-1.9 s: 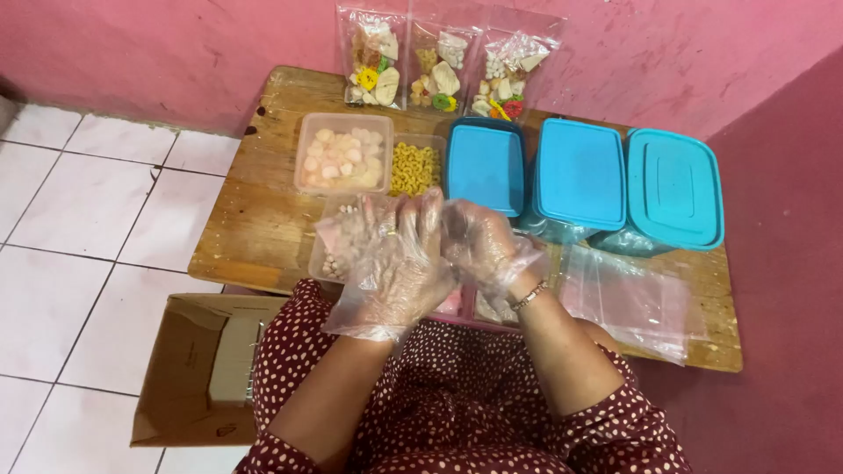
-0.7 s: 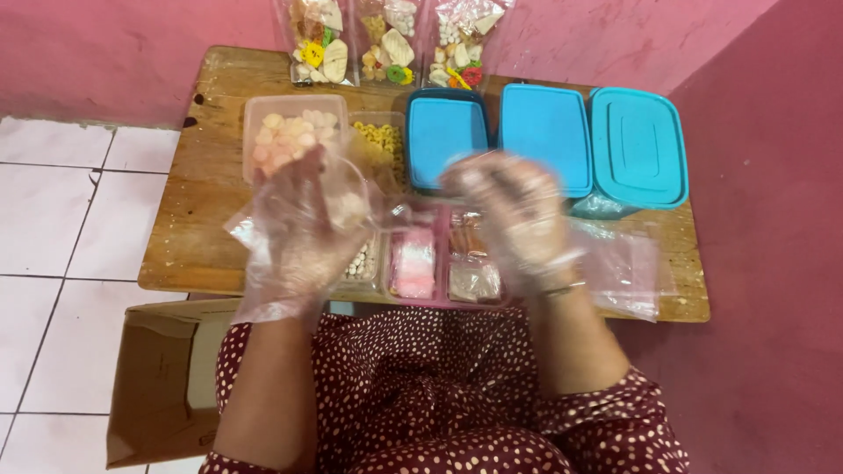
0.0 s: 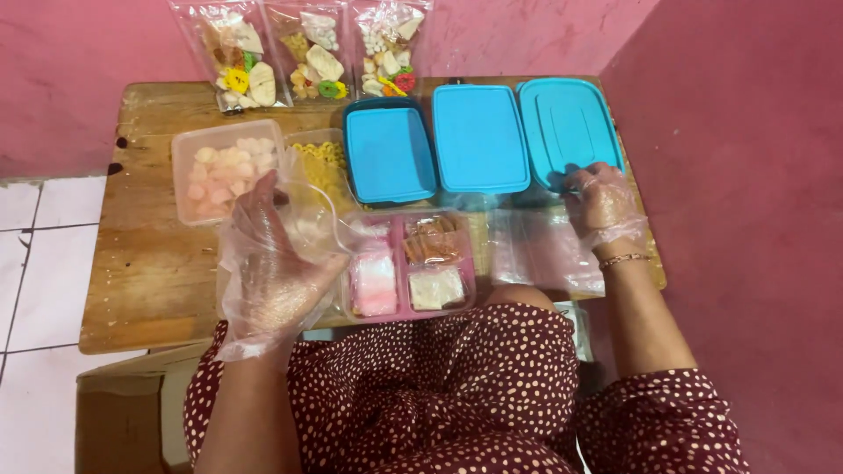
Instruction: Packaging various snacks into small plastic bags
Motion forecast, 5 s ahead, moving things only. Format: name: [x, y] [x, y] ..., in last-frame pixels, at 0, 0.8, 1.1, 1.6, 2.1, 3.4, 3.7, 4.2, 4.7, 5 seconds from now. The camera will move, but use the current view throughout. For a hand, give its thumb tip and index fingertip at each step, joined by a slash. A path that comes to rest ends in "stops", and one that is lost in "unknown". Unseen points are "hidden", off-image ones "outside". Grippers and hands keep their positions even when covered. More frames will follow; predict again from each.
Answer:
clear plastic zip bag: [310, 230] [326, 222] [326, 222] [373, 210] [388, 211] [373, 222] [363, 221] [363, 224] [365, 224] [358, 227]
turquoise ridged lid: [569, 132] [640, 166] [616, 185] [588, 189] stops
handful of small white and orange snacks: hidden hidden hidden hidden hidden [435, 172] [405, 179] [389, 207] hidden hidden
left hand: [355, 246]/[271, 177] [369, 247]/[296, 177] [374, 244]/[296, 178] [454, 245]/[402, 177] [432, 235]/[392, 153] [429, 226]/[376, 163] [424, 228]/[355, 162] [419, 229]/[363, 161] [407, 246]/[360, 164] [401, 261]/[356, 162]
right hand: [566, 195]/[563, 181] [662, 207]/[674, 210] [618, 218]/[623, 237] [580, 148]/[578, 131] [534, 160]/[532, 133] [422, 203]/[417, 177] [406, 197]/[396, 170] [402, 197]/[388, 183] [405, 214]/[379, 205] [403, 256]/[387, 245]

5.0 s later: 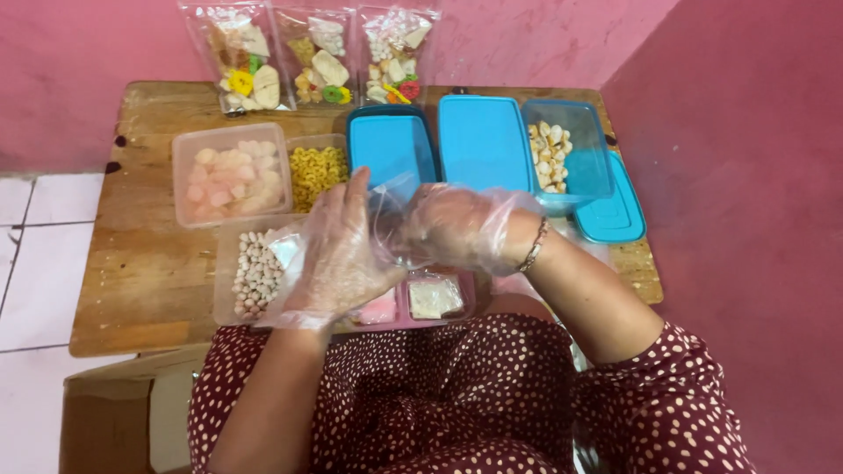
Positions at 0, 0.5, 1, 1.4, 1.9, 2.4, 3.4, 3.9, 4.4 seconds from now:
clear plastic zip bag: [366, 234] [335, 230] [367, 235] [370, 237] [360, 221] [356, 225] [335, 199] stops
turquoise ridged lid: [613, 204] [613, 204] [613, 204] [613, 204] [613, 204] [613, 204] [606, 199] [673, 181] [587, 146]
left hand: [408, 270]/[367, 170] [409, 230]/[335, 165] [387, 272]/[362, 183] [413, 262]/[355, 185] [409, 237]/[359, 164] [401, 254]/[358, 171] [386, 239]/[304, 160] [377, 233]/[320, 155] [371, 229]/[306, 156]
right hand: [411, 265]/[395, 254] [585, 141]/[496, 142] [542, 181]/[554, 171] [549, 194]/[560, 177] [539, 157]/[555, 143] [387, 222]/[378, 211] [605, 216]/[641, 225] [707, 191]/[721, 202] [561, 184]/[557, 159]

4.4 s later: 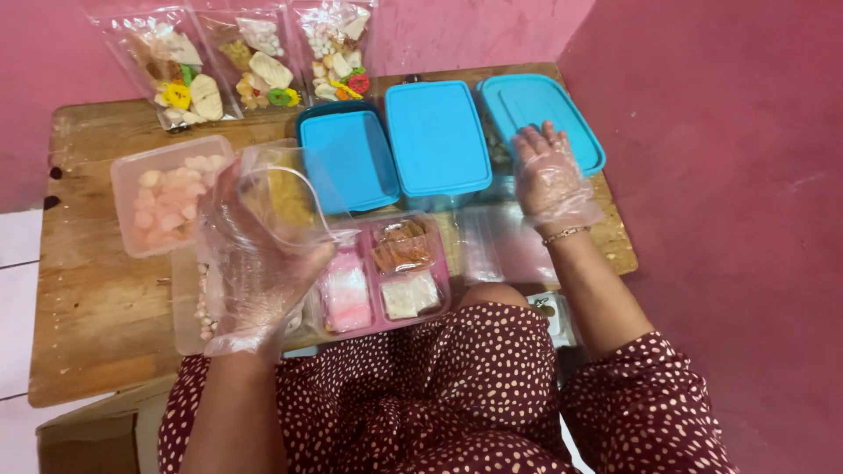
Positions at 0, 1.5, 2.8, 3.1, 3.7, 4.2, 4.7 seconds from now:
clear plastic zip bag: [274, 211] [257, 228] [216, 226] [244, 227] [316, 231] [325, 243] [310, 229]
turquoise ridged lid: [541, 124] [397, 157] [332, 195] stops
large blue rectangular lid: [437, 138] [437, 138] [426, 148] [495, 103] [524, 125] [507, 129] [507, 129]
left hand: [324, 238]/[236, 171] [249, 209]/[261, 203] [315, 235]/[145, 197] [332, 234]/[197, 189] [386, 251]/[296, 184] [372, 258]/[292, 195] [361, 248]/[281, 183]
right hand: [522, 165]/[515, 139] [425, 231]/[410, 208] [447, 210]/[418, 167] [523, 154]/[499, 131] [512, 190]/[519, 154] [425, 149]/[428, 141] [443, 158]/[443, 147]

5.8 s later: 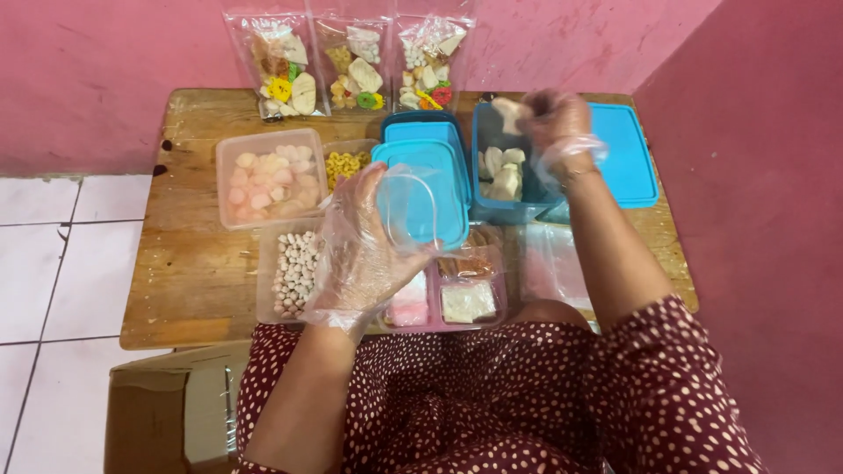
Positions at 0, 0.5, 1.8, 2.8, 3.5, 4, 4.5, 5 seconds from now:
clear plastic zip bag: [393, 217] [397, 216] [424, 198] [445, 213] [425, 190] [336, 143] [319, 138] [312, 145]
turquoise ridged lid: [420, 195] [420, 195] [420, 195] [420, 195] [420, 195] [420, 195] [422, 180] [372, 187]
handful of small white and orange snacks: hidden hidden [393, 240] [412, 253] [395, 233] [326, 212] [311, 210] [306, 210]
large flat white snack slice: [508, 115] [453, 207] [414, 214] [433, 212] [397, 189] [310, 166] [287, 163] [280, 160]
left hand: [443, 240]/[383, 168] [446, 233]/[386, 164] [408, 225]/[353, 165] [407, 214]/[396, 204] [377, 206]/[386, 176] [302, 192]/[305, 127] [271, 174]/[282, 171] [270, 177]/[282, 170]
right hand: [521, 117]/[518, 108] [455, 214]/[444, 200] [436, 186]/[426, 200] [473, 232]/[465, 227] [449, 207]/[429, 206] [451, 54]/[458, 69] [395, 242]/[399, 240] [365, 261]/[368, 261]

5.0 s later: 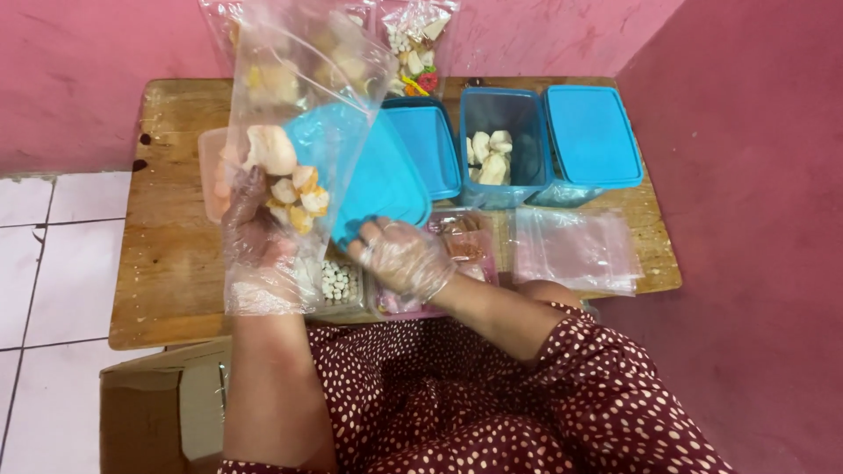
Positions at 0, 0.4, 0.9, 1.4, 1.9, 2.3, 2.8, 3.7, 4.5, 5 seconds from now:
clear plastic zip bag: [300, 132] [314, 133] [329, 122] [331, 124] [342, 131] [343, 132] [334, 120] [354, 141] [374, 160] [388, 178]
turquoise ridged lid: [362, 174] [312, 204] stops
smaller blue rectangular lid: [424, 149] [424, 149] [418, 160] [494, 114] [499, 135] [483, 124] stops
handful of small white and orange snacks: [298, 199] [303, 203] [310, 199] [308, 199] [319, 197] [321, 195] [323, 189] [332, 203] [346, 214] [364, 234]
large flat white snack slice: [269, 149] [277, 152] [285, 148] [285, 148] [297, 147] [301, 146] [304, 143] [318, 158] [343, 172] [366, 195]
green ring and strip crackers: hidden hidden hidden hidden hidden hidden hidden [476, 37] [447, 115] [423, 158]
left hand: [259, 166]/[270, 159] [258, 171]/[269, 163] [272, 170]/[282, 155] [280, 162]/[289, 148] [286, 162]/[289, 150] [290, 154]/[289, 143] [294, 160]/[284, 160] [307, 179]/[295, 162] [327, 185]/[319, 159] [357, 212]/[363, 188]
right hand: [358, 249]/[362, 249] [362, 254]/[376, 234] [420, 196]/[417, 197] [497, 161]/[495, 157] [492, 197]/[489, 175] [463, 177]/[470, 160] [396, 147]/[396, 145] [464, 65]/[496, 12] [446, 131]/[435, 91] [441, 152]/[420, 139]

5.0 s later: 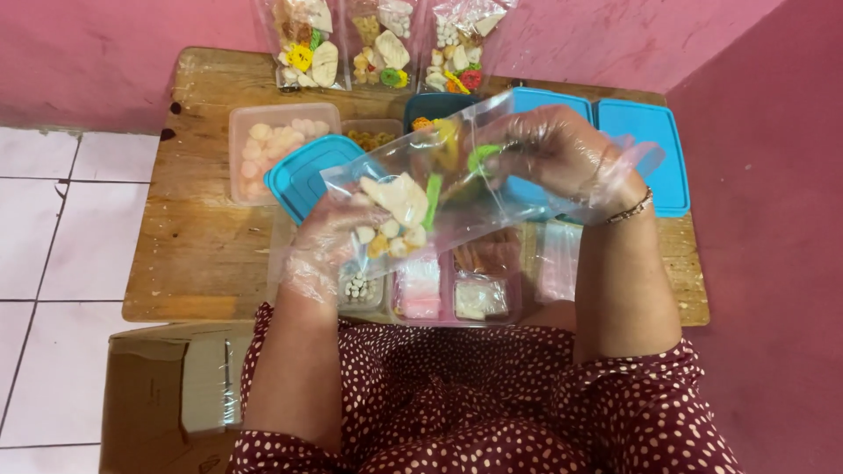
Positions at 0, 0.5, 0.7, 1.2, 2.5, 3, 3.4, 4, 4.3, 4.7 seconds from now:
clear plastic zip bag: [421, 182] [418, 179] [400, 171] [355, 127] [353, 124] [357, 124] [355, 125] [392, 156] stops
handful of small white and orange snacks: [390, 237] [381, 234] [367, 229] [327, 198] [327, 196] [331, 196] [330, 198] [362, 215] stops
large flat white snack slice: [396, 198] [390, 193] [375, 188] [315, 151] [315, 151] [320, 151] [319, 153] [367, 174] stops
green ring and strip crackers: [468, 171] [440, 186] [424, 172] [354, 133] [354, 130] [359, 130] [358, 131] [411, 172] stops
yellow lattice crackers: hidden hidden hidden hidden [438, 146] [443, 138] [443, 138] [483, 99] [488, 82] [504, 81]
left hand: [386, 214]/[395, 189] [390, 219]/[391, 178] [370, 211]/[368, 168] [315, 170]/[310, 173] [317, 155]/[298, 165] [320, 160]/[303, 165] [319, 159]/[307, 161] [357, 193]/[345, 162] [358, 194]/[347, 161] [363, 190]/[354, 153]
right hand: [488, 167]/[467, 151] [475, 163]/[460, 144] [473, 132]/[472, 116] [451, 149]/[443, 137] [453, 144]/[444, 135] [448, 169]/[448, 168] [455, 155]/[453, 147] [486, 116]/[473, 86] [481, 103]/[476, 86] [488, 98]/[493, 71]

